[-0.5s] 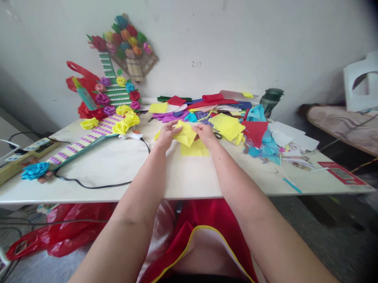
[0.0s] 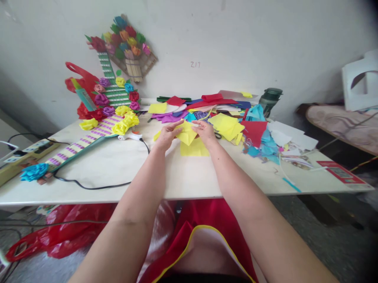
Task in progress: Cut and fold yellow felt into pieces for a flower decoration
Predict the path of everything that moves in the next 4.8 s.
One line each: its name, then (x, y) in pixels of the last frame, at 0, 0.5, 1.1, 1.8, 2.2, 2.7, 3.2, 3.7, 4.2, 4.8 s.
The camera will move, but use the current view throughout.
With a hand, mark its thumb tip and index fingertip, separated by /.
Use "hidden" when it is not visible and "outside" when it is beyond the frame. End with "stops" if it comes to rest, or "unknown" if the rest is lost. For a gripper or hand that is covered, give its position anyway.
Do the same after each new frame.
left hand: (184, 130)/(184, 121) (185, 132)/(185, 128) (183, 131)/(182, 127) (181, 131)/(180, 127) (181, 132)/(182, 127) (181, 131)/(184, 128) (185, 131)/(186, 130) (183, 127)/(181, 128) (184, 128)/(182, 128) (185, 129)/(181, 116)
right hand: (191, 127)/(191, 122) (189, 128)/(188, 123) (194, 126)/(190, 120) (184, 137)/(179, 136) (182, 134)/(185, 137) (181, 133)/(187, 136) (182, 133)/(190, 137) (193, 122)/(192, 124) (186, 128)/(190, 133) (191, 121)/(191, 128)

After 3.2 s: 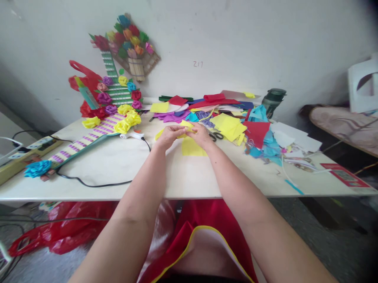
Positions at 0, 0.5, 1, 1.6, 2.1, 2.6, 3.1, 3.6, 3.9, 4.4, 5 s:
left hand: (187, 131)/(188, 129) (184, 127)/(183, 127) (186, 127)/(184, 127) (187, 129)/(183, 115) (188, 132)/(183, 118) (184, 125)/(184, 133) (185, 126)/(183, 135) (187, 130)/(182, 136) (185, 128)/(184, 130) stops
right hand: (184, 133)/(192, 137) (195, 121)/(194, 124) (188, 128)/(192, 132) (193, 121)/(193, 128) (186, 132)/(193, 134) (188, 129)/(195, 132) (190, 127)/(195, 130) (190, 128)/(194, 130) (188, 130)/(194, 132) (185, 131)/(191, 135) (185, 133)/(188, 133)

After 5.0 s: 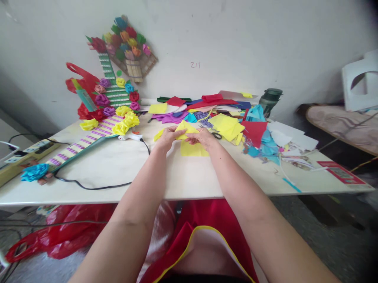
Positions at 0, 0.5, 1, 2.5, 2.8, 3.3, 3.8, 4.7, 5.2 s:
left hand: (185, 131)/(183, 133) (183, 127)/(182, 128) (186, 127)/(183, 131) (187, 132)/(185, 134) (188, 134)/(185, 135) (188, 134)/(184, 133) (184, 132)/(183, 129) (180, 132)/(182, 129) (176, 121)/(177, 127)
right hand: (184, 134)/(186, 134) (185, 130)/(185, 134) (179, 134)/(182, 138) (187, 132)/(190, 132) (187, 133)/(190, 134) (187, 131)/(190, 132) (188, 131)/(189, 129) (190, 129)/(189, 132) (187, 131)/(187, 132)

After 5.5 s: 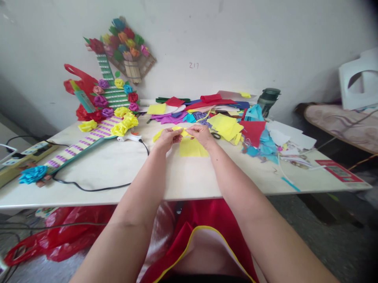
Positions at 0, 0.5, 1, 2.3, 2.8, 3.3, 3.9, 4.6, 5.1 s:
right hand: (185, 131)/(185, 132) (188, 127)/(188, 133) (188, 130)/(193, 134) (185, 134)/(188, 136) stops

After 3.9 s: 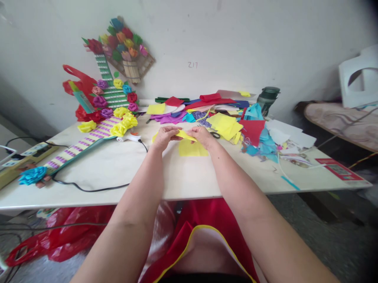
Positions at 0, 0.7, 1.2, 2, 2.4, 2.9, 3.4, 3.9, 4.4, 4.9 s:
right hand: (184, 133)/(188, 136) (185, 134)/(187, 136) (184, 134)/(187, 136) (187, 124)/(187, 132) (185, 132)/(188, 132) (185, 132)/(187, 133) (186, 131)/(187, 130) (188, 131)/(188, 128) (190, 130)/(189, 129) (192, 130)/(189, 130)

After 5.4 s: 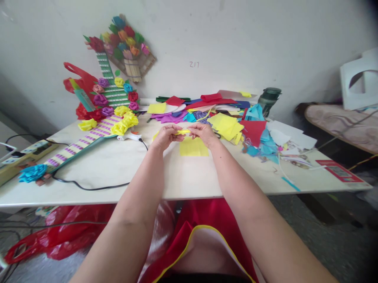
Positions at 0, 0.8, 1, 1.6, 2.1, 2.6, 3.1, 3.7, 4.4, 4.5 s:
left hand: (177, 133)/(180, 129) (179, 130)/(180, 126) (177, 129)/(178, 125) (178, 121)/(179, 131) (181, 126)/(179, 132) (179, 125)/(178, 131) stops

